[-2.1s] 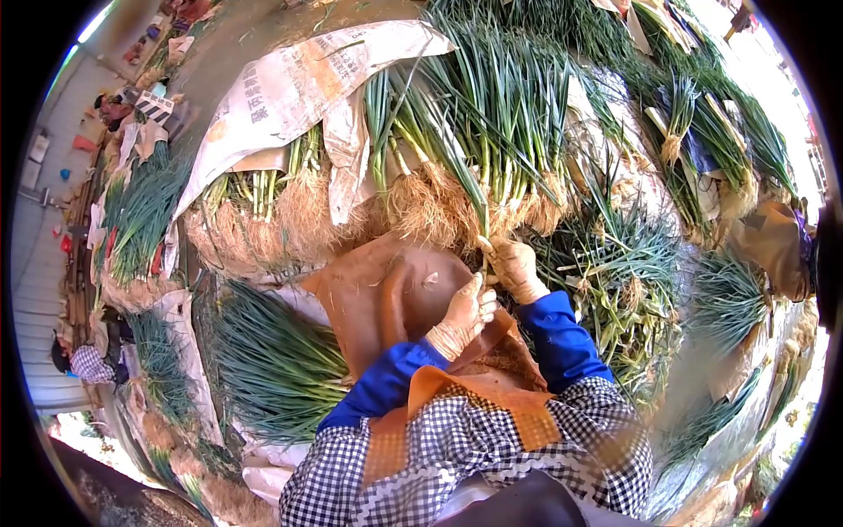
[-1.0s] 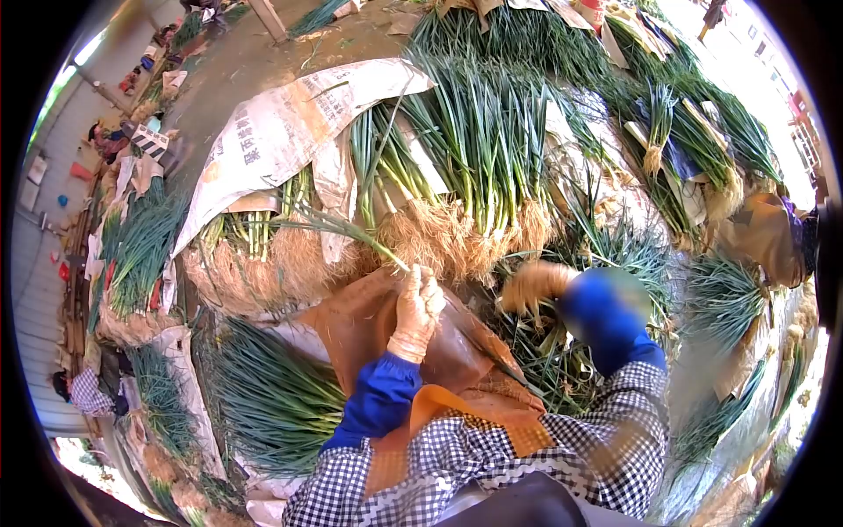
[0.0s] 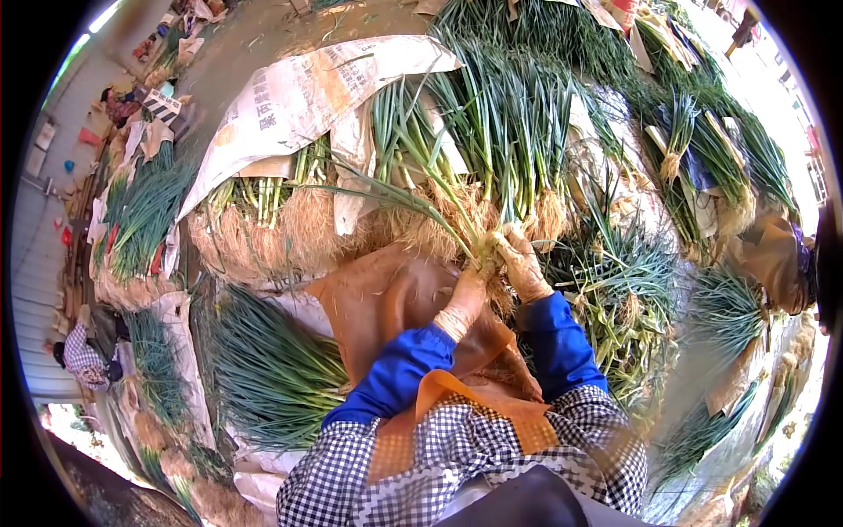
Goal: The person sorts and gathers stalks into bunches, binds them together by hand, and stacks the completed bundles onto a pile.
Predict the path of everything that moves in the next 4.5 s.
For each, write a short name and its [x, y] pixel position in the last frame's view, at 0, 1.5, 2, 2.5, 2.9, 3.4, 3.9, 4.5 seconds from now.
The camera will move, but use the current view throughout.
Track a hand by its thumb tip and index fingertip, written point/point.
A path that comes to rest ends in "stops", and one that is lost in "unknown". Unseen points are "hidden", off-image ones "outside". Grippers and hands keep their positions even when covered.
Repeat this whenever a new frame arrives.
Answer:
bunch of green onions: [445, 221] [450, 228] [470, 233] [475, 228] [450, 212] [490, 238] stops
left hand: [492, 263]/[496, 254] [464, 258]/[475, 251] [501, 277]/[503, 273] [486, 266]/[501, 267] [471, 258]/[479, 253] [519, 291]/[519, 282] [505, 292]/[505, 286] [507, 282]/[508, 277]
right hand: [497, 238]/[496, 244] [475, 292]/[480, 293] [498, 240]/[503, 238] [584, 305]/[596, 313] [523, 191]/[536, 196] [516, 273]/[516, 278] [566, 262]/[570, 264] [582, 287]/[575, 293]

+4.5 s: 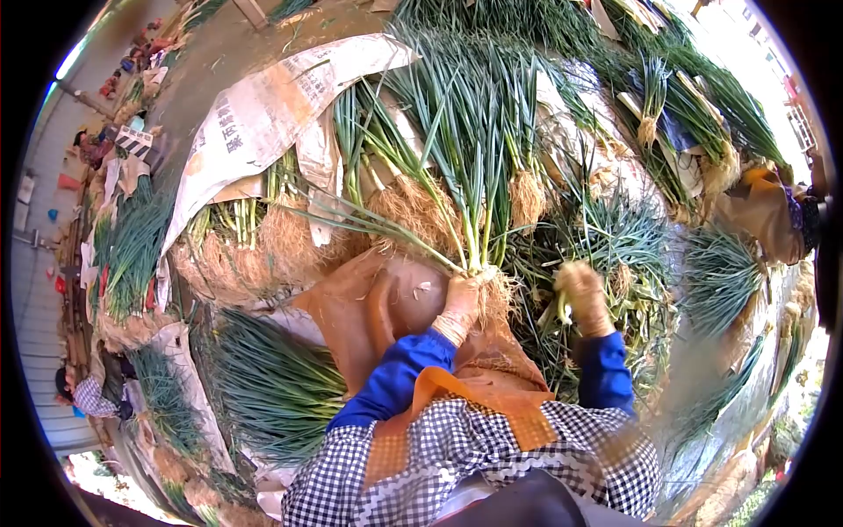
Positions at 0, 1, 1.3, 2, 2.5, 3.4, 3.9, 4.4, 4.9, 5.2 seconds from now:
bunch of green onions: [462, 227] [463, 223] [428, 210] [466, 232] [464, 228] [464, 226] [466, 228] [460, 221] stops
left hand: [489, 270]/[490, 265] [482, 270]/[489, 266] [439, 268]/[448, 254] [500, 282]/[506, 277] [498, 282]/[497, 271] [495, 276]/[498, 267] [490, 281]/[494, 274] [489, 280]/[498, 273] [481, 272]/[486, 268] [480, 274]/[482, 266]
right hand: [566, 266]/[559, 273] [534, 258]/[537, 263] [507, 230]/[508, 229] [543, 290]/[538, 280] [544, 250]/[539, 258] [593, 299]/[599, 303] [507, 285]/[510, 290] [505, 215]/[496, 219] [558, 327]/[562, 320] [529, 259]/[528, 265]

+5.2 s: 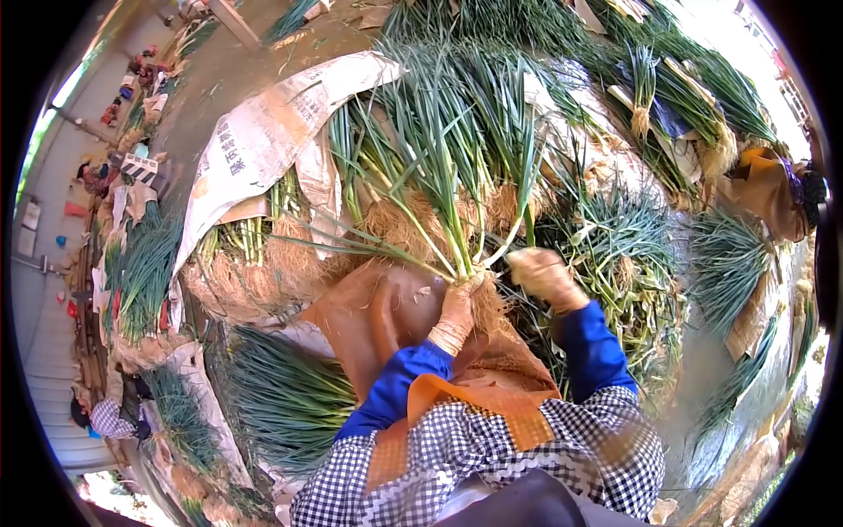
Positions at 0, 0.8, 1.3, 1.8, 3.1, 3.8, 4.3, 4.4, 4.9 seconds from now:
bunch of green onions: [449, 227] [356, 226] [110, 238] [387, 247] [398, 248] [394, 245] [392, 247] [395, 246] [403, 240]
left hand: [478, 277]/[480, 268] [341, 283]/[372, 272] [109, 240]/[133, 202] [447, 275]/[457, 265] [458, 277]/[470, 263] [465, 274]/[469, 259] [476, 276]/[473, 265] [475, 277]/[470, 265] [475, 277]/[483, 264]
right hand: [523, 258]/[524, 263] [572, 212]/[571, 217] [482, 188]/[484, 189] [485, 233]/[475, 232] [469, 235]/[470, 231] [480, 226]/[480, 240] [470, 222]/[483, 209] [456, 216]/[466, 215] [568, 245]/[577, 252]

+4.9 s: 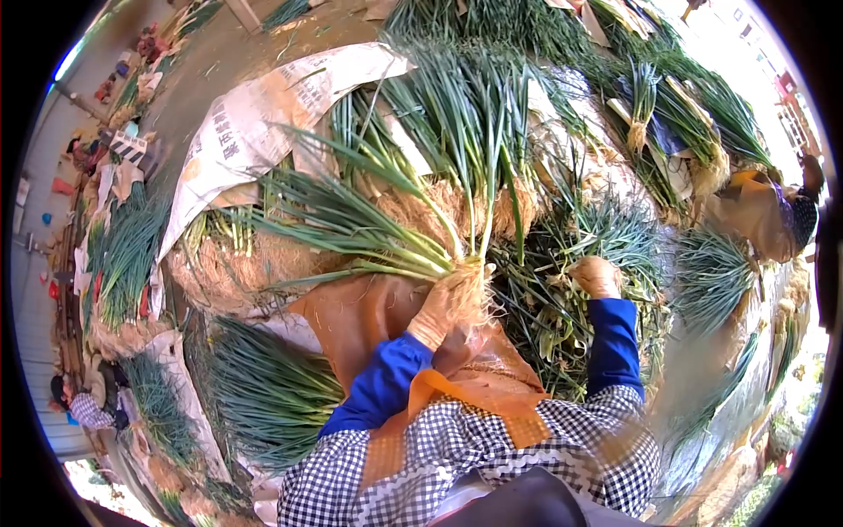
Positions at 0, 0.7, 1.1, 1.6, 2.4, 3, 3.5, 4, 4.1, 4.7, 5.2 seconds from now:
bunch of green onions: [402, 237] [386, 221] [403, 239] [402, 244] [405, 242] [397, 242] [396, 236] [375, 229] [380, 226] [406, 241] [405, 239]
left hand: [473, 279]/[481, 267] [456, 264]/[460, 254] [482, 284]/[487, 275] [486, 288]/[483, 271] [484, 288]/[482, 271] [465, 277]/[470, 268] [449, 278]/[473, 270] [443, 273]/[450, 254] [454, 273]/[460, 255] [476, 278]/[481, 269] [464, 281]/[483, 270]
right hand: [564, 253]/[571, 260] [500, 175]/[510, 171] [484, 251]/[484, 251] [482, 225]/[492, 228] [485, 211]/[479, 209] [529, 274]/[532, 287] [490, 267]/[493, 284] [499, 170]/[514, 170] [500, 177]/[507, 180] [578, 263]/[572, 273] [491, 241]/[483, 249]

